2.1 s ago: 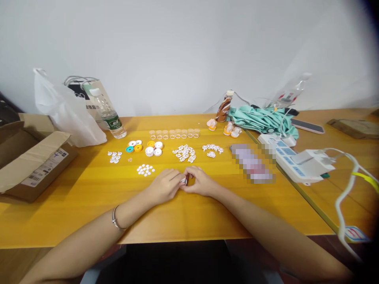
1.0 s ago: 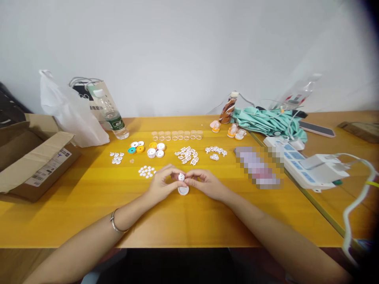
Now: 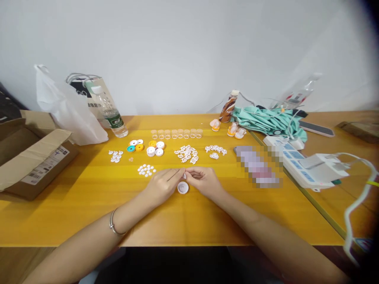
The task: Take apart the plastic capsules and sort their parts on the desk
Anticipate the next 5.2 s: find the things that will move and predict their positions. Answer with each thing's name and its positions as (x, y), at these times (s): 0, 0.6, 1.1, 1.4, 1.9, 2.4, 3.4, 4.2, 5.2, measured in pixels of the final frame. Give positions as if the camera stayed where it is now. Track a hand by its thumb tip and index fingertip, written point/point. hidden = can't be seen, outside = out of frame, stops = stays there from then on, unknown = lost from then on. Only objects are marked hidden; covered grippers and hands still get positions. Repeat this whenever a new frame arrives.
white patterned plastic piece: (185, 175) (186, 174) (186, 172) (187, 168) (193, 155) hidden hidden hidden hidden
white patterned plastic piece: hidden hidden hidden (183, 172) (179, 169) (180, 168) (182, 172) (184, 172) (195, 153)
left hand: (180, 179)/(185, 171) (180, 179)/(185, 172) (179, 178)/(184, 174) (178, 173)/(180, 172) (175, 172)/(176, 171) (175, 172)/(177, 173) (179, 173)/(180, 171) (178, 175)/(180, 173) (175, 168)/(178, 165)
right hand: (184, 175)/(178, 173) (184, 176)/(180, 176) (186, 170)/(182, 172) (187, 164)/(185, 166) (192, 153)/(194, 153) (181, 174)/(178, 166) (184, 174)/(179, 170) (185, 174)/(182, 171) (192, 157)/(192, 153)

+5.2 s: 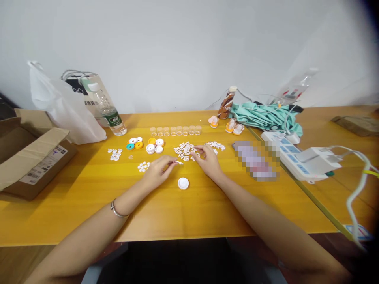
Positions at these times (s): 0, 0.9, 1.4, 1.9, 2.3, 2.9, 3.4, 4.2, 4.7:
white round cap: (183, 183) (183, 183) (183, 183) (183, 183) (183, 182) (159, 150) stops
small white plastic disc: (179, 163) (181, 161) (212, 145) hidden hidden hidden hidden hidden hidden
left hand: (176, 165)/(178, 162) (176, 165)/(178, 162) (177, 167)/(180, 163) (185, 191)/(187, 178) (180, 189)/(183, 180) (159, 153)/(158, 147) (158, 148)/(157, 144) (182, 182)/(183, 182) (178, 178)/(179, 179)
right hand: (191, 154)/(192, 149) (182, 163)/(179, 159) (214, 146)/(209, 144) (192, 175)/(192, 167) (183, 189)/(185, 181) stops

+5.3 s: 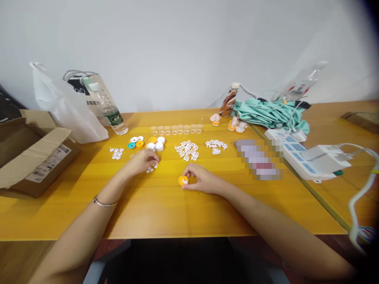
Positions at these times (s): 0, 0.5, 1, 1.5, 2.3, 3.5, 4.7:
left hand: (157, 161)/(158, 163) (176, 174)/(179, 173) (184, 182)/(188, 182) (185, 181)/(187, 182) (175, 168)/(174, 168) (173, 170)/(175, 170) (184, 180)/(181, 178)

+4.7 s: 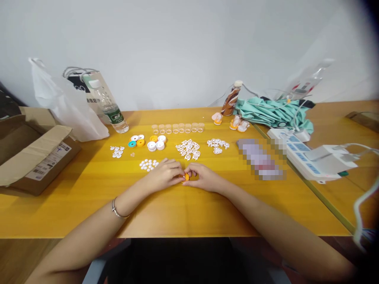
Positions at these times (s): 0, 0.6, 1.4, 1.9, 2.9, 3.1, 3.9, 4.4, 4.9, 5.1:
orange capsule base: (186, 177) (186, 179) (184, 179) (185, 178) (184, 174) (184, 172) (184, 171) (184, 170) (154, 140) (141, 143)
tiny pin: hidden hidden hidden hidden (144, 143) (111, 145) (134, 154) hidden hidden hidden
left hand: (185, 179)/(182, 177) (184, 179)/(183, 179) (182, 176)/(183, 177) (183, 178)/(182, 177) (144, 146)/(142, 146) (113, 146)/(111, 147) (133, 155)/(133, 156) (184, 180)/(186, 169) (156, 146)/(154, 140) (138, 145)/(134, 140)
right hand: (184, 184)/(187, 178) (184, 185)/(187, 178) (184, 184)/(187, 178) (184, 184)/(186, 177) (185, 180)/(183, 173) (185, 177)/(182, 171) (186, 177)/(182, 169) (187, 180)/(187, 167) (188, 181)/(189, 168) (187, 179)/(189, 169)

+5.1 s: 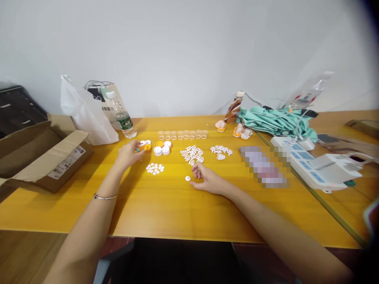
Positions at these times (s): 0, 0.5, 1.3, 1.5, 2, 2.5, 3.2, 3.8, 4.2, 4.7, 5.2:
white disc with center hole: (188, 178) (188, 178) (147, 163) (139, 160) (122, 153) hidden hidden hidden hidden hidden hidden
plastic capsule with white insert: (246, 134) (246, 134) (246, 134) (246, 134) (246, 134) (246, 134) (246, 134) (246, 134) (246, 134) (244, 131) (193, 167)
clear capsule cover: hidden hidden hidden hidden hidden hidden hidden hidden hidden (246, 128) (194, 161)
left hand: (146, 150)/(142, 145) (151, 153)/(147, 151) (186, 179)/(188, 178) (147, 144)/(150, 143) (123, 155)/(121, 154) (148, 157)/(149, 157) (147, 148)/(148, 149) (146, 140)/(146, 142) (157, 149)/(159, 149) (159, 154)/(162, 153) (169, 162)/(174, 157)
right hand: (191, 183)/(193, 173) (191, 182)/(193, 174) (197, 168)/(195, 166) (197, 168)/(195, 165) (197, 167)/(195, 165) (198, 167)/(194, 165) (199, 166)/(196, 164) (200, 164)/(197, 162) (230, 137)/(230, 135) (241, 131)/(246, 128) (192, 167)/(192, 155)

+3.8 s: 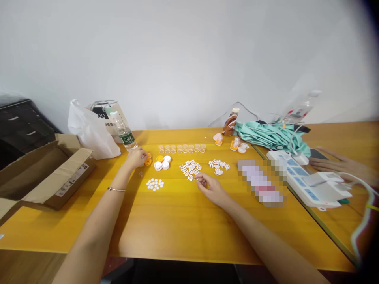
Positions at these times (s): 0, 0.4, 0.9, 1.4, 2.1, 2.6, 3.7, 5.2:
plastic capsule with white insert: (243, 148) (243, 148) (240, 146) (191, 184) (185, 191) (185, 189) (186, 190) (186, 193)
clear capsule cover: hidden hidden (241, 143) (191, 179) (185, 189) (185, 187) (186, 188) (185, 191)
left hand: (146, 155)/(146, 157) (157, 166)/(159, 165) (158, 171)/(161, 169) (168, 180)/(173, 175) (185, 195)/(191, 184) (189, 192)/(184, 188) (188, 198)/(188, 177) (187, 197)/(193, 188)
right hand: (198, 181)/(195, 180) (225, 155)/(226, 152) (237, 146)/(242, 144) (190, 185)/(190, 173) (185, 197)/(186, 192) stops

